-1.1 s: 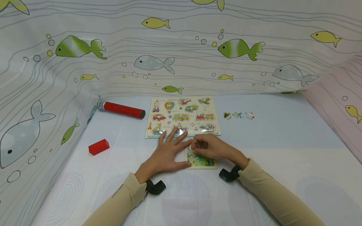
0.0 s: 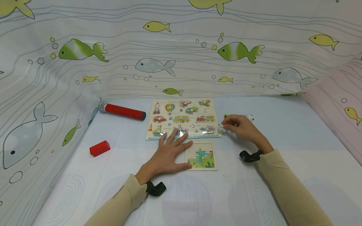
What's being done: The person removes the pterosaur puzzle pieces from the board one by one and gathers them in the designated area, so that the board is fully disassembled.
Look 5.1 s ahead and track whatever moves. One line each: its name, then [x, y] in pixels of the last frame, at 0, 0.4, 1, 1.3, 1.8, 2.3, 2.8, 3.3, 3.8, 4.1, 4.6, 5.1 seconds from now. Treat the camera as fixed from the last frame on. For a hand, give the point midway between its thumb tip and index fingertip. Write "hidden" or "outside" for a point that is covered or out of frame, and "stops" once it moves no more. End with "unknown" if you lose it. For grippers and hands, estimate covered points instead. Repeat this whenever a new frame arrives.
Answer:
pale blue and white jigsaw piece: [221, 127] [227, 127] stops
right hand: [220, 126] [227, 125] [227, 125] [226, 128] [227, 127] [226, 124] [215, 130] [204, 142] [197, 155] [196, 157] stops

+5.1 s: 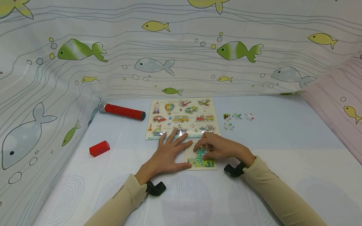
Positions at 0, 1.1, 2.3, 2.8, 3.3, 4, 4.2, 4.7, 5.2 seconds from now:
teal jigsaw piece: [200, 154] [200, 154] [201, 153] [213, 136] [230, 127] [239, 126] stops
right hand: [195, 157] [196, 154] [197, 151] [210, 134] [227, 124] [236, 121] [235, 120] [235, 125] [235, 125]

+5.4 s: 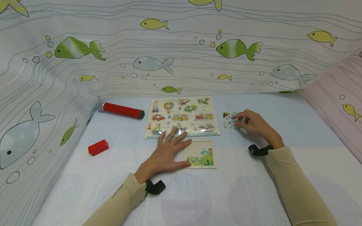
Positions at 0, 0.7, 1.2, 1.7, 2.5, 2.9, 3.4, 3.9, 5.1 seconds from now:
right hand: [231, 122] [205, 149] [203, 155] stops

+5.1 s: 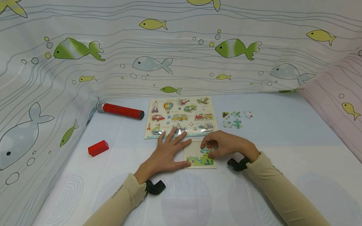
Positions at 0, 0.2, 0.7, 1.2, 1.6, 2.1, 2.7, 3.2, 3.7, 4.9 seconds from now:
jigsaw piece with red spot: [206, 151] [208, 147] [223, 130] [242, 123] [249, 123] stops
right hand: [202, 154] [204, 149] [219, 132] [236, 126] [245, 125] [247, 126] [238, 124] [217, 134] [202, 146] [189, 161]

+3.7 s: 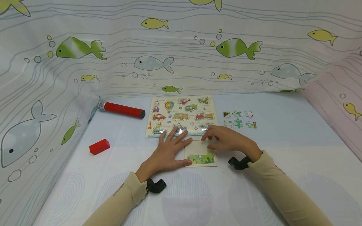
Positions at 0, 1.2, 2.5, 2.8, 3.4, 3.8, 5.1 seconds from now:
green corner jigsaw piece with dark patch: [192, 159] [192, 159] [192, 159] [192, 159] [192, 159] [192, 159] [216, 141]
right hand: [202, 145] [190, 160] [191, 160] [190, 160] [191, 159] [191, 158] [212, 137]

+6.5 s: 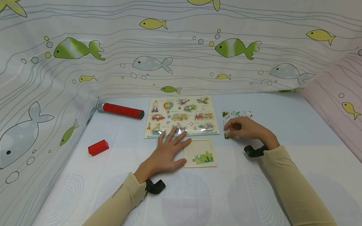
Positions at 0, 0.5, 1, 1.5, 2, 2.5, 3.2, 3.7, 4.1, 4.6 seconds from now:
right hand: [224, 134] [223, 137] [223, 135] [215, 137] [202, 151] [201, 158] [197, 158] stops

